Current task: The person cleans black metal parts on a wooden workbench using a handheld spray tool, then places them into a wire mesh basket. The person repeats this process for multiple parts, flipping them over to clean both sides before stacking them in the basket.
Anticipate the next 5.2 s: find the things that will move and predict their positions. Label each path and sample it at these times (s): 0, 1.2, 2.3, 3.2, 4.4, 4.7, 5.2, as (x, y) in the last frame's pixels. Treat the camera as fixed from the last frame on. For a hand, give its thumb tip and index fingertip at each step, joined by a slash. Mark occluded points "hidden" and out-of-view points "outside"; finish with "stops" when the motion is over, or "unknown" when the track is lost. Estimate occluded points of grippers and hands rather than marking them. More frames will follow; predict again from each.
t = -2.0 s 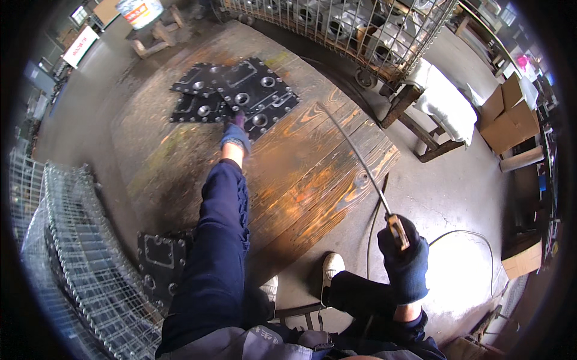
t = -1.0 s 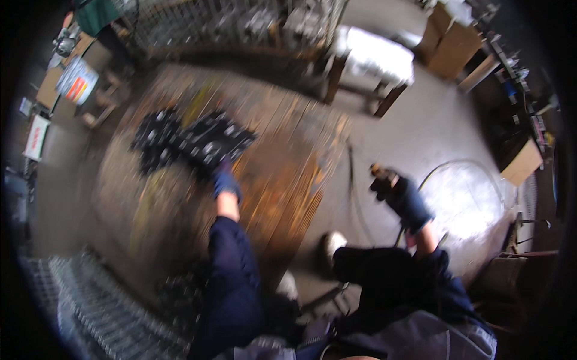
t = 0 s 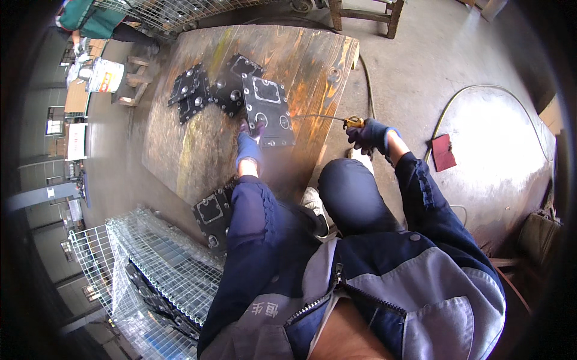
air spray gun with long nozzle: (354, 123) (352, 104) (353, 112) (345, 95) (422, 141) (413, 140) (416, 142)
black metal plate with holes: (268, 109) (269, 108) (268, 109) (273, 107) (210, 196) (217, 217) (213, 224)
left hand: (256, 124)/(252, 123) (257, 122)/(252, 115) (261, 118)/(256, 112) (265, 113)/(261, 109) (204, 219)/(200, 215) (225, 237)/(224, 236) (186, 166)/(170, 165)
right hand: (346, 130)/(348, 135) (344, 108)/(347, 120) (347, 119)/(349, 133) (336, 100)/(338, 117) (414, 146)/(413, 145) (405, 145)/(405, 145) (408, 147)/(408, 148)

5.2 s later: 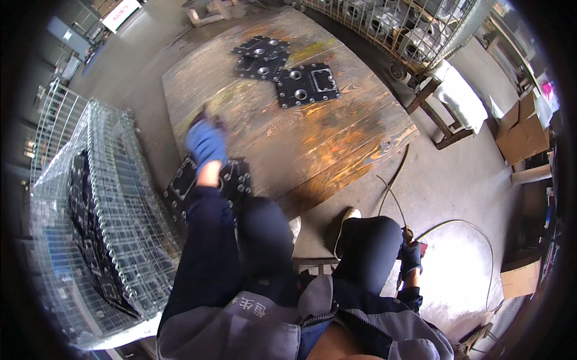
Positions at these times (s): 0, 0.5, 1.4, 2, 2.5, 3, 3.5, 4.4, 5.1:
air spray gun with long nozzle: (408, 236) (407, 241) (391, 204) (401, 214) (401, 207) (408, 212) (413, 207) (415, 202) (410, 199)
black metal plate with holes: (307, 85) (303, 84) (325, 153) (359, 142) stops
left hand: (220, 118)/(205, 104) (308, 113)/(305, 93) (305, 158)/(291, 157) (346, 152)/(337, 142) (354, 156)/(341, 141) (346, 153)/(337, 146) stops
right hand: (400, 236)/(399, 237) (402, 243)/(401, 239) (384, 211)/(382, 207) (396, 212)/(385, 219) (396, 203)/(389, 213) (403, 212)/(394, 219) (408, 208)/(398, 216) (410, 202)/(397, 211) (405, 198)/(392, 207)

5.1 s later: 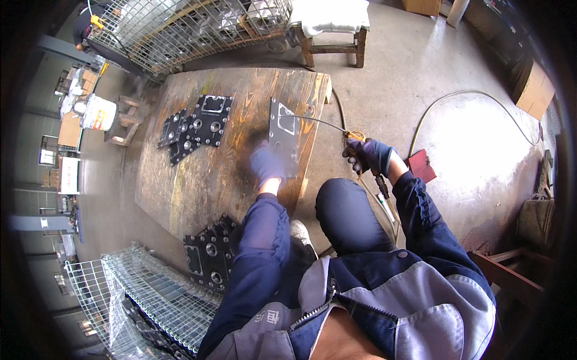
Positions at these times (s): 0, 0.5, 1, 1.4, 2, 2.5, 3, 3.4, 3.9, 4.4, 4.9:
air spray gun with long nozzle: (355, 137) (372, 168) (400, 169) (387, 159) (385, 161) (387, 162) (295, 136) (342, 149) (342, 169) (342, 166) (344, 152)
black metal plate with holes: (284, 133) (281, 131) (228, 167) (196, 256) (200, 261) stops
black metal plate with holes: (208, 120) (208, 120) (208, 120) (208, 120) (208, 120) (219, 115) (250, 146) (252, 154) (253, 151) stops
left hand: (280, 146)/(270, 150) (276, 145)/(266, 137) (219, 184)/(218, 181) (193, 275)/(198, 269) (179, 200)/(167, 205) (231, 136)/(231, 136) (273, 163)/(268, 156) (249, 175)/(253, 177) (241, 172)/(231, 172) (241, 161)/(234, 169) (246, 159)/(236, 167)
right hand: (349, 141)/(347, 156) (367, 174)/(368, 177) (394, 173)/(396, 176) (380, 163)/(381, 167) (384, 166)/(385, 169) (381, 163)/(380, 161) (291, 146)/(300, 148) (335, 157)/(338, 163) (336, 179)/(340, 184) (334, 172)/(339, 186) (336, 157)/(340, 169)

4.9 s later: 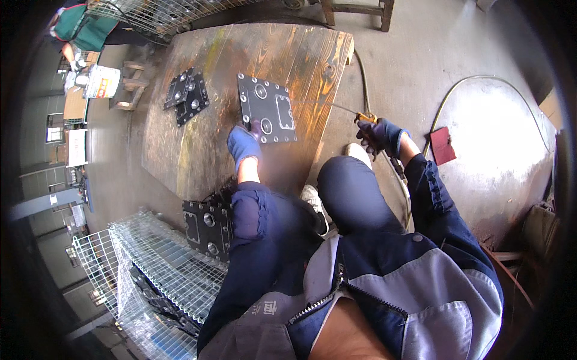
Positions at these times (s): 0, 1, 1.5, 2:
air spray gun with long nozzle: (366, 119) (381, 134) (418, 144) (390, 101)
black metal plate with holes: (267, 110) (268, 109) (198, 178) (204, 234)
left hand: (256, 120)/(246, 128) (274, 111)/(279, 112) (199, 181)/(201, 174) (233, 251)/(223, 246)
right hand: (357, 123)/(360, 136) (387, 137)/(384, 140) (412, 148)/(412, 149) (385, 106)/(389, 115)

